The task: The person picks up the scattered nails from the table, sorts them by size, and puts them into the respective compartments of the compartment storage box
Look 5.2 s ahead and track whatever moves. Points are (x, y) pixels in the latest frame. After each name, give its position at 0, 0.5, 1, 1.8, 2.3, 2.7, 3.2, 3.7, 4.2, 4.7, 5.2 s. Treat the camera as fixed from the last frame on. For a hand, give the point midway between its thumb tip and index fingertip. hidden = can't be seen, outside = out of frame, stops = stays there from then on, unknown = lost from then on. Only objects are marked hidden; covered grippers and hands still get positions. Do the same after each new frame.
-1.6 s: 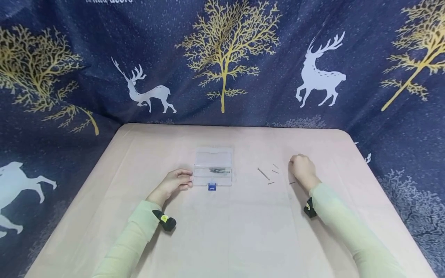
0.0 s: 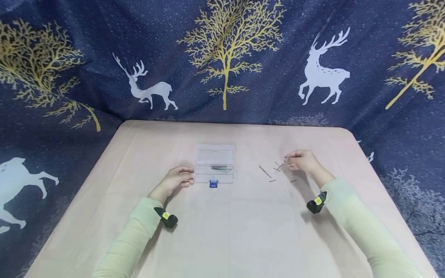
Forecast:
long metal nail: (281, 164) (261, 163) (236, 163) (220, 165) (220, 167) hidden hidden hidden hidden hidden hidden
right hand: (287, 158) (269, 158) (244, 160) (225, 161) (226, 161) (238, 164) (257, 171) (266, 176) (268, 177) (269, 175) (269, 170)

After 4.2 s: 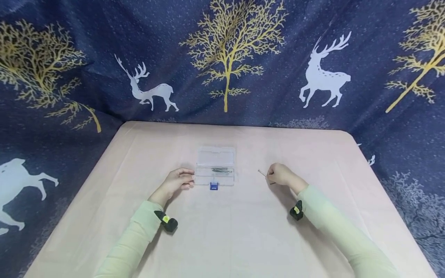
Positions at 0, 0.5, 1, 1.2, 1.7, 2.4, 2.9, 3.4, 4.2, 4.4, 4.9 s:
long metal nail: (264, 175) (266, 173) (267, 170) (263, 167) (244, 164) (223, 165) hidden hidden hidden hidden hidden
right hand: (269, 179) (269, 177) (270, 172) (266, 168) (246, 166) (225, 167) (223, 167) (238, 173) (270, 182) (273, 185) (274, 184)

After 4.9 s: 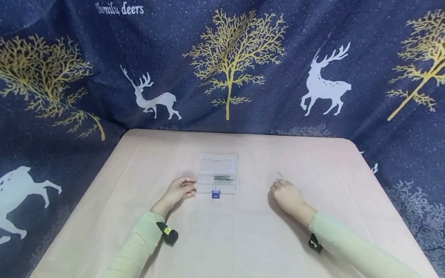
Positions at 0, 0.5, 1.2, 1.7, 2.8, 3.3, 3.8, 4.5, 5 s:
short metal nail: hidden (273, 188) (273, 197) (272, 202) (264, 184) (249, 180) (232, 182) (226, 186) (226, 186)
right hand: (276, 192) (275, 191) (275, 195) (272, 204) (264, 186) (248, 181) (234, 184) (236, 181) (256, 182)

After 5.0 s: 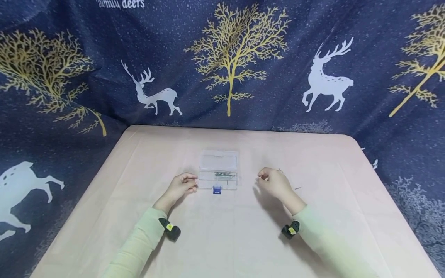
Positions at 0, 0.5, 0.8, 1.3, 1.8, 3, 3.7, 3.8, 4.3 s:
short metal nail: (298, 188) hidden hidden hidden (296, 188) (291, 183) (276, 184) (274, 183) (259, 180)
right hand: (258, 178) (279, 186) (289, 186) (295, 191) (296, 188) (292, 186) (277, 186) (274, 186) (259, 182)

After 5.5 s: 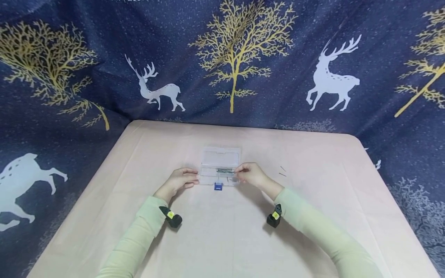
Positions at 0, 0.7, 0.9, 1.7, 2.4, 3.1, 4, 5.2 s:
short metal nail: (282, 175) hidden hidden hidden hidden hidden (246, 180) hidden
right hand: (236, 175) (264, 173) (271, 173) (282, 175) (279, 174) (270, 174) (248, 175) (253, 172)

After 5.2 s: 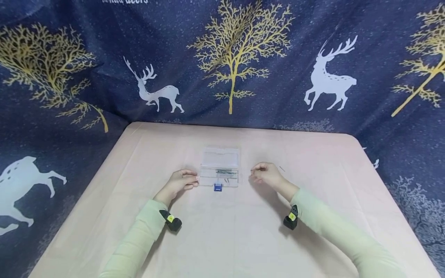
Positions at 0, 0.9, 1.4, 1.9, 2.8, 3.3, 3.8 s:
short metal nail: (282, 168) (282, 168) (281, 168) (277, 168) (269, 167) (249, 172) (234, 179)
right hand: (252, 172) (283, 166) (281, 169) (281, 169) (269, 169) (248, 174) (233, 179)

